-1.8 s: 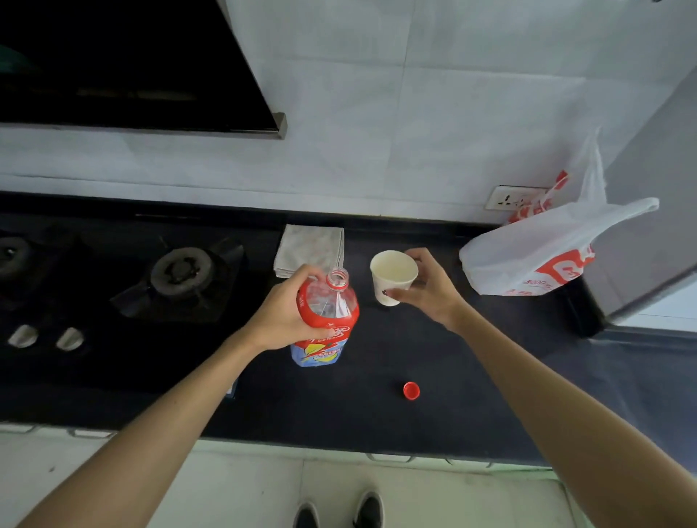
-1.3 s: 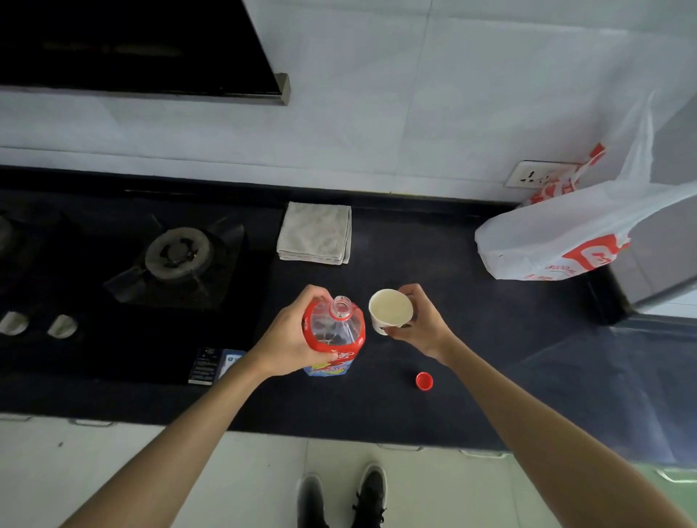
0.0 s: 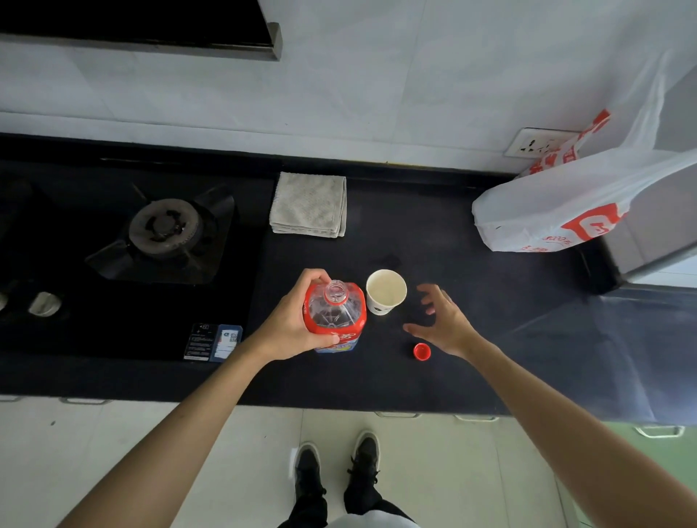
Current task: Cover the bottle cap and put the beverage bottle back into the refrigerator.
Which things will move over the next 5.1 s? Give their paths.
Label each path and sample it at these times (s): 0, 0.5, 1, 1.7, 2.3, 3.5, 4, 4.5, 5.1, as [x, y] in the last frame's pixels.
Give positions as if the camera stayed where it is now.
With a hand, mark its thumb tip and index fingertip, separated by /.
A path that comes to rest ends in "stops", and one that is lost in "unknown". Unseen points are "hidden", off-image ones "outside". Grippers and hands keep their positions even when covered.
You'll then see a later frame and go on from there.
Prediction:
red bottle cap: [421, 352] [422, 352] [405, 329] [337, 294] stops
right hand: [404, 329]/[418, 289] [407, 363]/[416, 334] [399, 339]/[396, 328] [338, 305]/[335, 285] [348, 296]/[320, 292] [324, 306]/[344, 287] [343, 303]/[325, 288] [338, 307]/[319, 280] [329, 310]/[323, 279]

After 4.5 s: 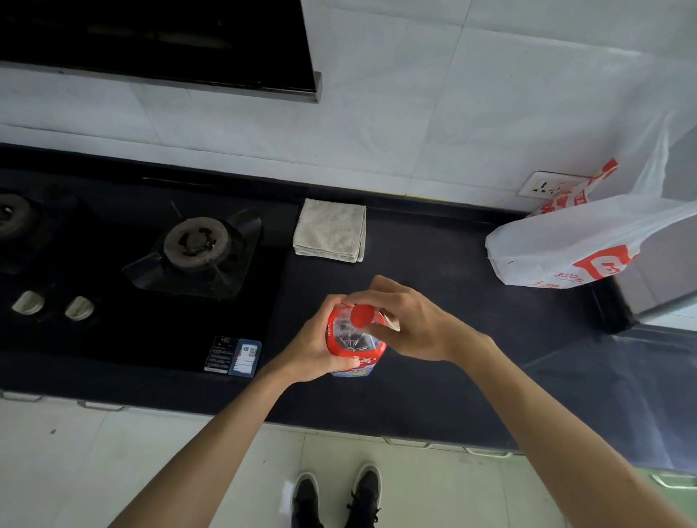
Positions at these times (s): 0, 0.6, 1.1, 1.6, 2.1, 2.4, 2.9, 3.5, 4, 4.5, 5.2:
red-labeled iced tea bottle: [355, 342] [354, 342] [355, 343] [354, 342] [355, 343] [354, 343] [353, 344] [325, 299] [253, 182] outside hidden
red bottle cap: [363, 316] [363, 315] [362, 315] [362, 315] [365, 316] [363, 316] [366, 313] [345, 235] outside hidden hidden
left hand: [362, 362]/[354, 304] [362, 362]/[354, 306] [360, 362]/[355, 307] [361, 362]/[354, 306] [362, 363]/[355, 307] [361, 363]/[354, 308] [356, 371]/[346, 314] [275, 276]/[310, 302] [143, 192]/[234, 220] outside/[46, 266] unknown
right hand: [362, 326]/[345, 300] [353, 329]/[349, 299] [344, 326]/[369, 311] [351, 329]/[355, 306] [350, 337]/[358, 306] [346, 336]/[353, 307] [347, 364]/[350, 309] [326, 312]/[340, 244] [248, 167]/[262, 32] unknown

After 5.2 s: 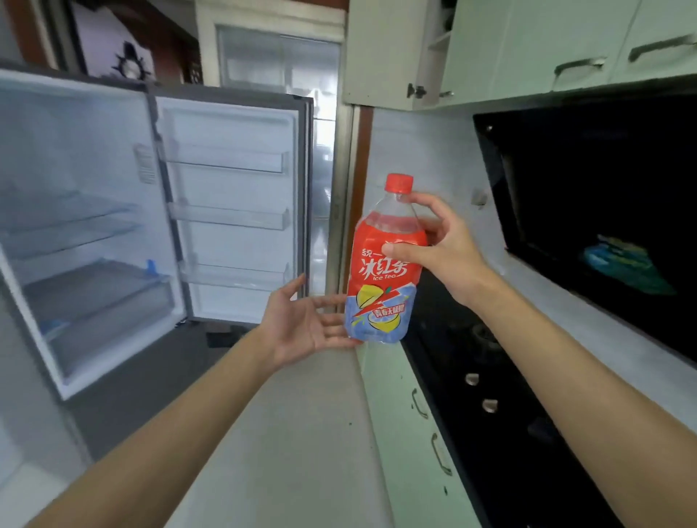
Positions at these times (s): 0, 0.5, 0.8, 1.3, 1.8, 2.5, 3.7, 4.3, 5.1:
red-labeled iced tea bottle: [386, 267] [154, 240] [82, 229] [86, 217] [132, 196] [119, 197] [45, 170] [21, 179] [11, 186]
red bottle cap: [399, 184] [143, 155] [64, 149] [72, 152] [119, 145] [106, 152] [28, 129] [1, 139] outside
left hand: [313, 274]/[351, 303] [91, 256]/[152, 283] [18, 250]/[86, 271] [21, 237]/[81, 255] [73, 213]/[119, 230] [66, 214]/[104, 229] outside/[30, 199] outside/[12, 198] outside/[12, 194]
right hand: [385, 248]/[400, 202] [147, 219]/[158, 174] [68, 208]/[85, 167] [78, 202]/[83, 167] [125, 181]/[123, 157] [112, 182]/[109, 162] [39, 159]/[32, 137] [17, 170]/[5, 148] [4, 175]/outside

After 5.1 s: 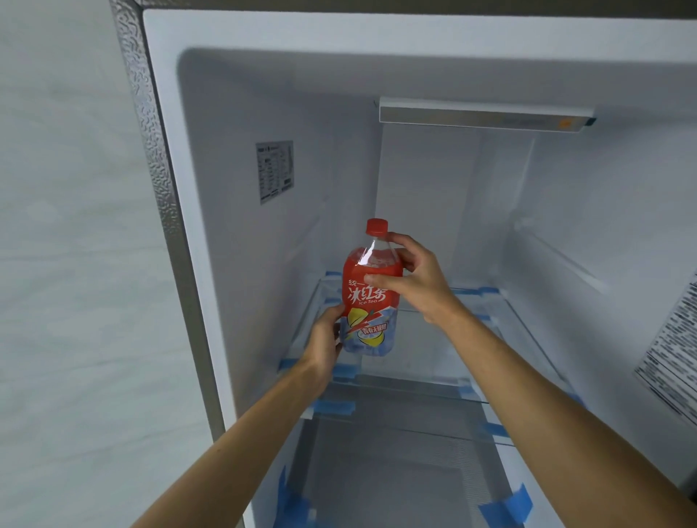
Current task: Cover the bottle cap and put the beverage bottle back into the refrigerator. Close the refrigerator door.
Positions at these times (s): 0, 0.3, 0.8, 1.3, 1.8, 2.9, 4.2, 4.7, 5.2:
left hand: [343, 305]/[361, 311] [349, 302]/[362, 308] [369, 325]/[369, 317] [351, 419]/[350, 367] [326, 517]/[330, 436] outside unknown
right hand: [366, 278]/[380, 238] [365, 278]/[379, 238] [367, 283]/[394, 244] [384, 409]/[413, 357] outside/[419, 469] unknown

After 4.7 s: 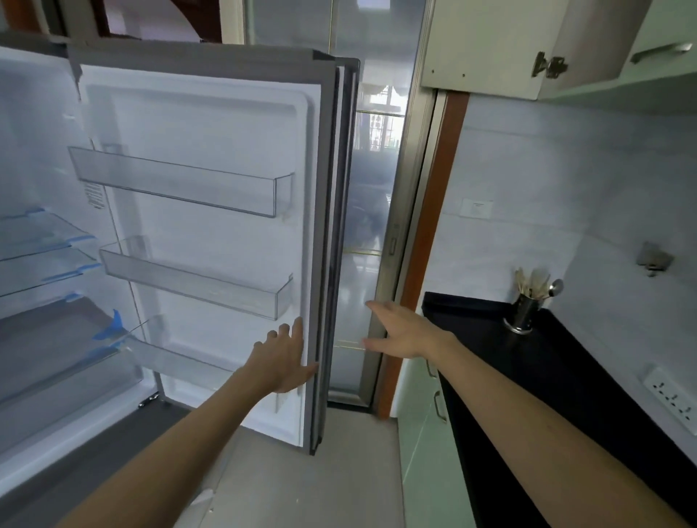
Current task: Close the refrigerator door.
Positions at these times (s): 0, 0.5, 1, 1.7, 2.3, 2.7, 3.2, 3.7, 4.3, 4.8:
gray upper refrigerator door: [216, 245] [216, 245] [232, 253] [227, 267] [130, 295] outside outside outside outside outside
left hand: [319, 360]/[298, 314] [345, 289]/[319, 246] [346, 249]/[320, 199] [307, 243]/[263, 171] [136, 262]/outside outside outside outside outside outside
right hand: [360, 340]/[364, 300] [346, 246]/[349, 210] [341, 207]/[348, 158] [298, 152]/[310, 94] [63, 92]/outside outside outside outside outside outside

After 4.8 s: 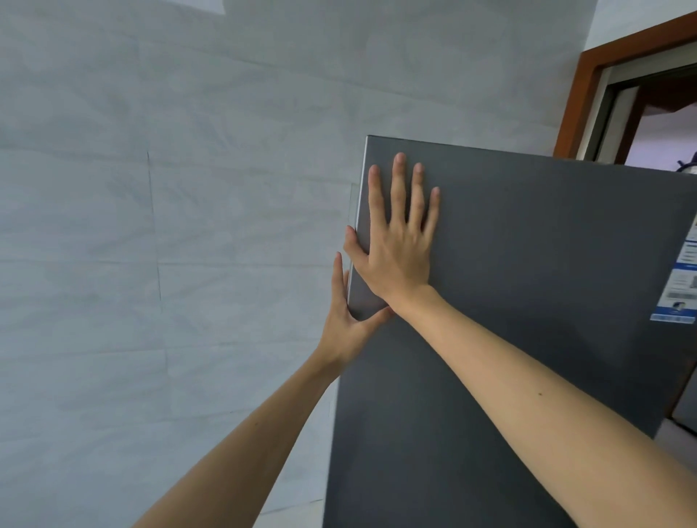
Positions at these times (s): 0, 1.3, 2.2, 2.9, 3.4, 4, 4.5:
gray upper refrigerator door: [506, 359] [481, 328] [465, 361] stops
left hand: [395, 310]/[341, 249] [386, 279]/[354, 236] [361, 339]/[344, 287] outside/[363, 436] outside/[400, 475] outside/[428, 482] outside
right hand: [354, 223]/[383, 168] [356, 214]/[377, 172] [383, 300]/[390, 258] outside/[435, 470] outside outside outside

